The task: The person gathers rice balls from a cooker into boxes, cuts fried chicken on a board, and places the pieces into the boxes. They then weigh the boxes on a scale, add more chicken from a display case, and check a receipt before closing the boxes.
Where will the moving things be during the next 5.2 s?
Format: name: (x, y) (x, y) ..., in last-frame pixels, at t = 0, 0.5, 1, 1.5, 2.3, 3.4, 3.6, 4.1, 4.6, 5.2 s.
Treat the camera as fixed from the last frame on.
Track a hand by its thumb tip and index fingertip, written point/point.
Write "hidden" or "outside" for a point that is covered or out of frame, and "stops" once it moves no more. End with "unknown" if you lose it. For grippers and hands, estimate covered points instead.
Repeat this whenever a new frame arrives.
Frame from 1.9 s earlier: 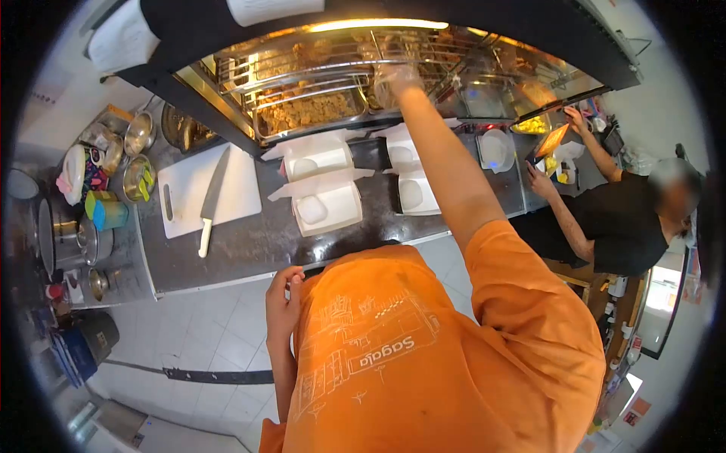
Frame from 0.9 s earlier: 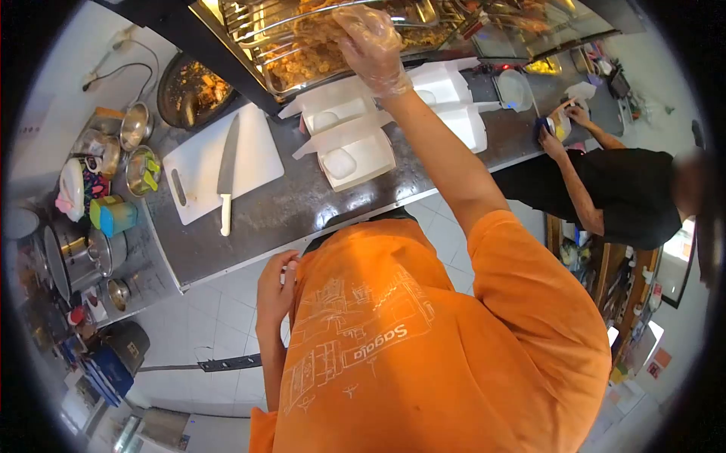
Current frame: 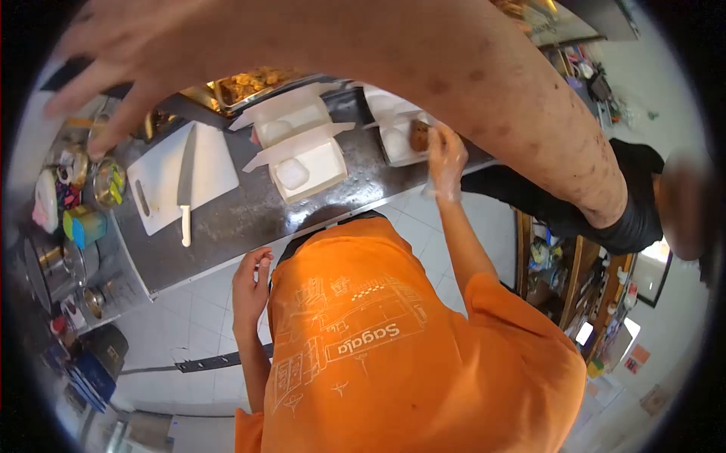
golden triangular fried chicken piece: hidden hidden (288, 37) (298, 36) (416, 103) (404, 99) stops
dark stone pestle: hidden hidden hidden hidden hidden (139, 126) (143, 122) (344, 168) (430, 131) (432, 135)
takeaway box with red lid: (405, 140) (405, 140) (405, 140) (405, 140) (405, 140) (405, 140) (405, 140) (405, 140) (405, 140) (438, 128)
left hand: (265, 260)/(268, 251) (242, 292)/(245, 283) (226, 294)/(230, 286) (250, 278)/(254, 271) (326, 232)/(327, 226) (218, 274)/(221, 267) (218, 301)/(220, 295) (231, 242)/(236, 235) (376, 186)/(380, 180) (412, 119)/(414, 112)
right hand: (436, 135)/(437, 127) (270, 63)/(257, 42) (258, 15)/outside (287, 48)/(289, 25) (411, 98)/(409, 96) (151, 144)/(156, 119) (135, 133)/(152, 105) (336, 181)/(352, 153) (425, 141)/(432, 117) (431, 152)/(427, 130)

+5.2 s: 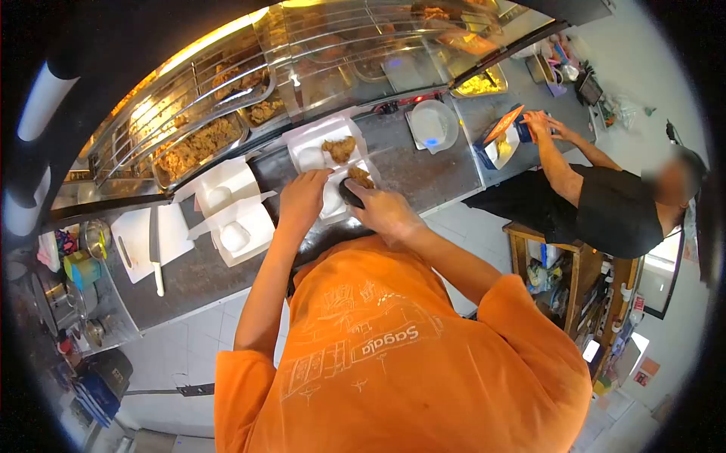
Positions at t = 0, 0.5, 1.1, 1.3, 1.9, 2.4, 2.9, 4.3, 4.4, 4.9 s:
dark stone pestle: (352, 194) (358, 191) (346, 150) (339, 154) (334, 145) (333, 148) (338, 147) (126, 257) (106, 216) hidden
left hand: (324, 181)/(328, 172) (318, 199)/(331, 182) (334, 226)/(341, 212) (336, 226)/(339, 214) (332, 228)/(340, 215) (331, 229)/(337, 217) (328, 229)/(339, 217) (175, 329)/(172, 320) (171, 338)/(169, 330) (157, 327)/(156, 317)
right hand: (355, 211)/(353, 185) (355, 204)/(363, 178) (352, 170)/(354, 136) (340, 166)/(344, 136) (333, 158)/(341, 132) (334, 164)/(339, 138) (331, 156)/(342, 134) (128, 258)/(137, 243) (110, 229)/(121, 212) (150, 243)/(144, 229)

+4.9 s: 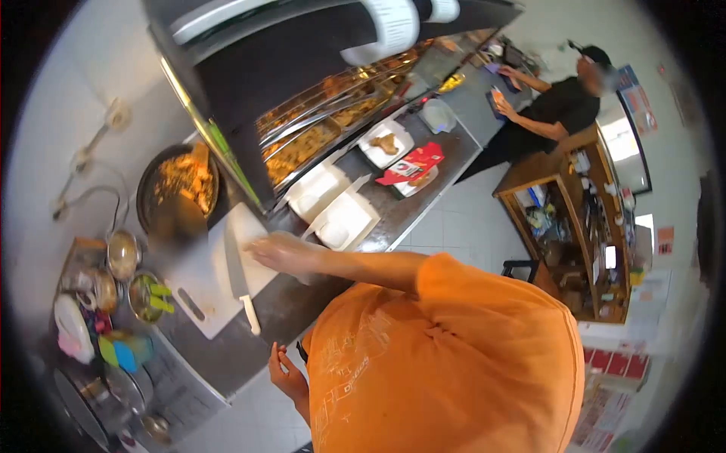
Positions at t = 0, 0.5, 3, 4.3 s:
sliding glass door: (425, 70) (425, 71) (320, 111) (320, 111)
left hand: (280, 355)/(275, 345) (324, 259)/(319, 247) unknown
right hand: (258, 252)/(246, 242) (466, 75)/(464, 75) unknown

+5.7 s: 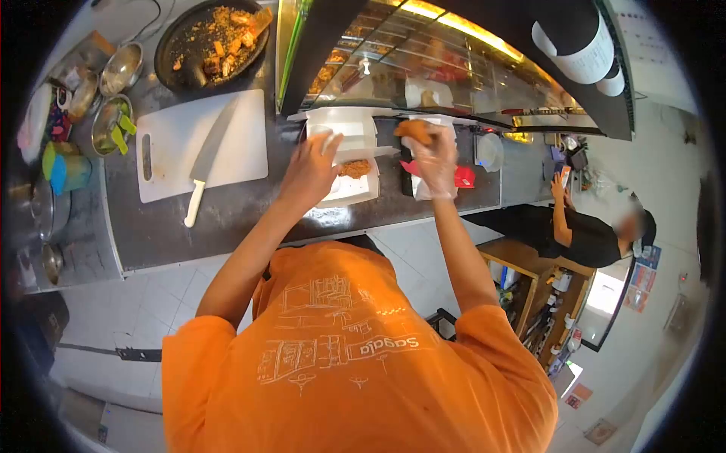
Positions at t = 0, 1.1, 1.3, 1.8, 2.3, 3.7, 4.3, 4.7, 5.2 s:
orange fried chicken piece: (414, 131) (351, 138) (408, 136) (529, 145) (533, 99) hidden hidden hidden hidden
large orange fried chicken piece: hidden hidden hidden hidden hidden hidden (519, 105) (526, 121) (468, 156)
left hand: (332, 172)/(336, 151) (321, 213)/(328, 197) (329, 216)/(334, 198) (317, 223)/(298, 212) (394, 260)/(380, 250) (390, 257)/(372, 246) (372, 244)/(357, 232) (376, 249)/(361, 238) (396, 185)/(393, 164)
right hand: (407, 141)/(425, 133) (353, 141)/(351, 132) (338, 141)/(337, 134) (531, 145)/(529, 137) (535, 100)/(535, 87) (518, 96)/(519, 89) (534, 88)/(537, 84) (536, 132)/(532, 125) (485, 154)/(478, 146)

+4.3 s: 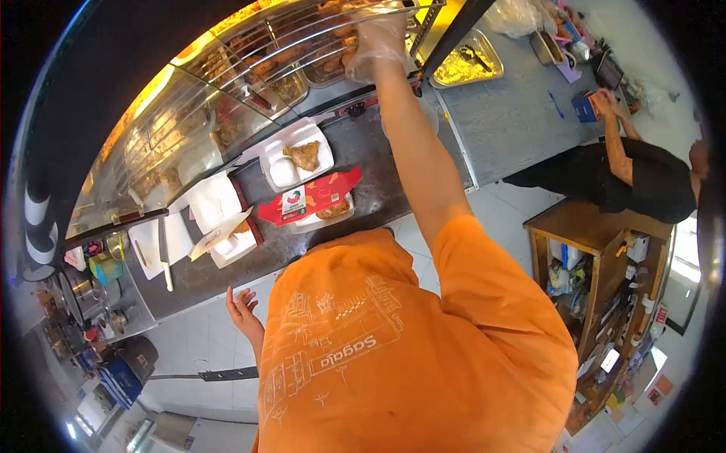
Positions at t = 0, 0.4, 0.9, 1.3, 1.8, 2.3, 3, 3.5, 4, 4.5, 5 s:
takeaway box with cream lid: (229, 240) (229, 240) (227, 239) (238, 238) (229, 242) (227, 241) (236, 245) (233, 248) (214, 255) (215, 253) (225, 262)
takeaway box with cream lid: (213, 200) (213, 200) (213, 200) (213, 200) (213, 200) (213, 200) (223, 204) (229, 203) (193, 221) (193, 221) (241, 201)
small orange fried chicken piece: (240, 228) (240, 228) (240, 228) (240, 228) (240, 228) (240, 228) (247, 232) (244, 234) (226, 240) (227, 239) hidden
large orange fried chicken piece: (354, 48) (358, 66) (264, 189) (219, 203) (220, 204) (221, 204) (231, 201) (240, 201) (206, 218) (206, 218) (244, 201)
long white paper receipt: (41, 246) (41, 246) (41, 246) (41, 246) (41, 246) (41, 246) (41, 246) (41, 246) (41, 246) (146, 242) (204, 202)
left hand: (235, 298)/(230, 287) (244, 300)/(239, 290) (219, 249)/(206, 234) (230, 265)/(227, 252) (206, 263)/(207, 254) (177, 231)/(182, 223) (198, 205)/(208, 208) (213, 211)/(217, 216) (43, 267)/(37, 264) (160, 251)/(163, 245) (221, 206)/(227, 205)
right hand: (348, 8)/outside (388, 67)/(381, 60) (272, 178)/(273, 168) (227, 198)/(231, 191) (226, 197)/(227, 197) (249, 234)/(253, 228) (265, 229)/(272, 230) (266, 227)/(271, 227) (266, 235)/(269, 234) (272, 242)/(281, 235) (273, 241)/(268, 236)

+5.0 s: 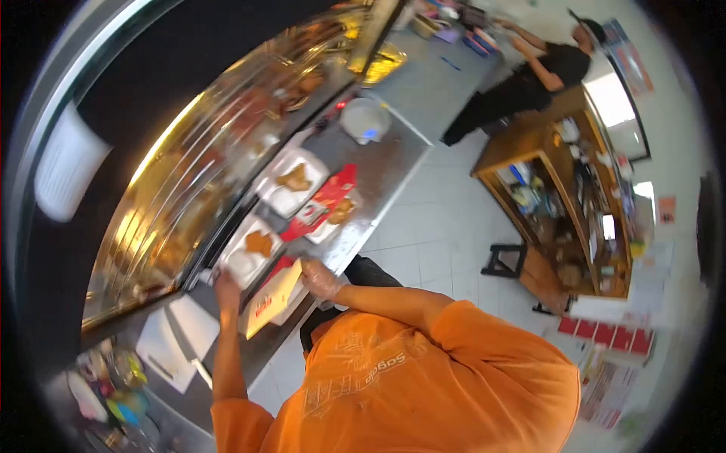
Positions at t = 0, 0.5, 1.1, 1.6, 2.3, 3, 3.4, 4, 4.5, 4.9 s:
takeaway box with cream lid: (278, 297) (425, 198) (495, 130) (449, 87) (454, 73) stops
takeaway box with cream lid: (250, 251) (250, 309) (426, 93) (420, 80) stops
large orange fried chicken piece: (259, 243) (263, 292) (435, 94) (423, 82) stops
long white paper receipt: (209, 275) hidden hidden (409, 89) (445, 47) (455, 35) (456, 34) (452, 30) stops
black serving spoon: hidden (378, 57) (378, 57) (378, 57) (378, 57) (380, 55) (391, 46) (400, 41) (410, 34) (410, 34)
left hand: (228, 271)/(231, 270) (223, 341)/(217, 340) (396, 98)/(393, 107) (416, 91)/(401, 76) (461, 58)/(432, 26) (473, 46)/(443, 15) (476, 46)/(435, 7) (472, 42)/(431, 2) (466, 38)/outside (466, 42)/outside
right hand: (302, 268)/(295, 266) (426, 190)/(416, 186) (490, 135)/(486, 134) (443, 100)/(439, 99) (394, 45)/(387, 43) (382, 60)/(369, 54) (388, 56)/(378, 50) (390, 56)/(380, 49) (396, 45)/(387, 38) (430, 37)/(422, 30)

